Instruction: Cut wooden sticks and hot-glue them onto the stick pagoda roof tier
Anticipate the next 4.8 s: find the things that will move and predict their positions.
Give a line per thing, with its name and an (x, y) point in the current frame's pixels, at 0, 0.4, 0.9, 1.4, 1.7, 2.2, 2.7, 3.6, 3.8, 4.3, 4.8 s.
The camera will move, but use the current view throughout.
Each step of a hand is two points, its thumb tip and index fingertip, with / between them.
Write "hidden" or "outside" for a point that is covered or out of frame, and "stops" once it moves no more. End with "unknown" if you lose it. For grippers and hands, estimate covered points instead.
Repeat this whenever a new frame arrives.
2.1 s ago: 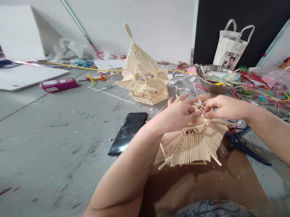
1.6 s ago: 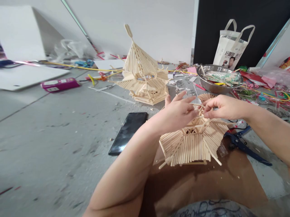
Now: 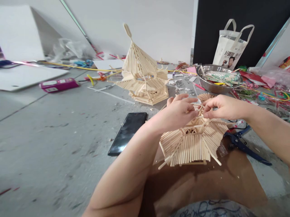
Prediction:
left hand: (197, 113)/(191, 123) (197, 112)/(192, 123) (197, 112)/(193, 123) (196, 112)/(192, 124) (196, 111)/(192, 124) (197, 112)/(192, 123) (193, 117)/(191, 122) (196, 116)/(195, 121) stops

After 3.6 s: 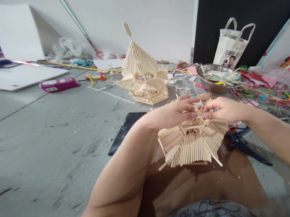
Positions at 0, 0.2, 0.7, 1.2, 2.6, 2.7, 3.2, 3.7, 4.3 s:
right hand: (202, 118)/(204, 121) (202, 118)/(204, 121) (201, 118)/(204, 121) (201, 119)/(203, 121) (200, 116)/(202, 120) (199, 115)/(203, 120) (200, 111)/(204, 117) (200, 119)/(203, 123) (199, 119)/(202, 123)

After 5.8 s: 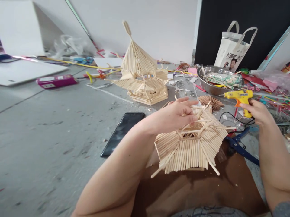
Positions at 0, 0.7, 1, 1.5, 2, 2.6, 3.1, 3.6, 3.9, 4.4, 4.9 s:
yellow hot glue gun: (242, 98) (254, 111) (252, 114) (251, 114) (251, 114) (251, 114) (249, 114) (252, 113) stops
right hand: (240, 105)/(240, 105) (251, 121)/(249, 127) (251, 124)/(257, 134) (250, 123)/(258, 135) (250, 124)/(258, 134) (249, 123)/(257, 134) (247, 123)/(249, 130) (250, 122)/(250, 129) stops

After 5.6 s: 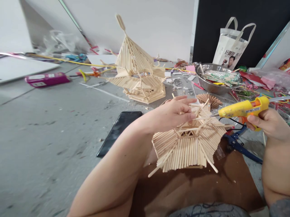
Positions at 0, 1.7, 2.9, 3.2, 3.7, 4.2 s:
yellow hot glue gun: (247, 109) hidden (225, 109) stops
left hand: (196, 116)/(191, 126) (194, 110)/(190, 120) (146, 66)/(156, 77) (138, 92)/(150, 104) (151, 93)/(159, 107) (157, 102)/(163, 111)

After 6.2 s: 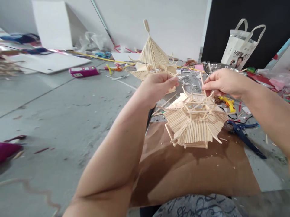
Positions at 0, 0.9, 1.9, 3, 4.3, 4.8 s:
hexagonal wooden stick roof tier: (196, 119) (196, 119) (196, 119) (195, 118) (191, 112) (192, 112)
short wooden stick: (203, 85) (194, 94) (217, 95) (231, 122) (226, 111) (226, 111)
right hand: (199, 88)/(205, 92) (198, 101)/(208, 100) (212, 96)/(221, 100) (229, 117)/(229, 121) (223, 109)/(225, 111) (224, 109)/(223, 109)

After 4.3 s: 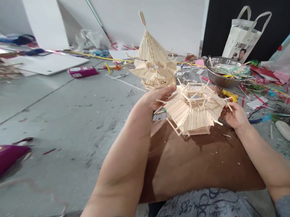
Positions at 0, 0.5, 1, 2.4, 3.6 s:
short wooden stick: (229, 106) (230, 107) (235, 103) (230, 126) (200, 90)
right hand: (227, 104)/(228, 107) (227, 104)/(226, 105) (233, 101)/(231, 102) (244, 134)/(247, 139) (204, 96)/(209, 98)

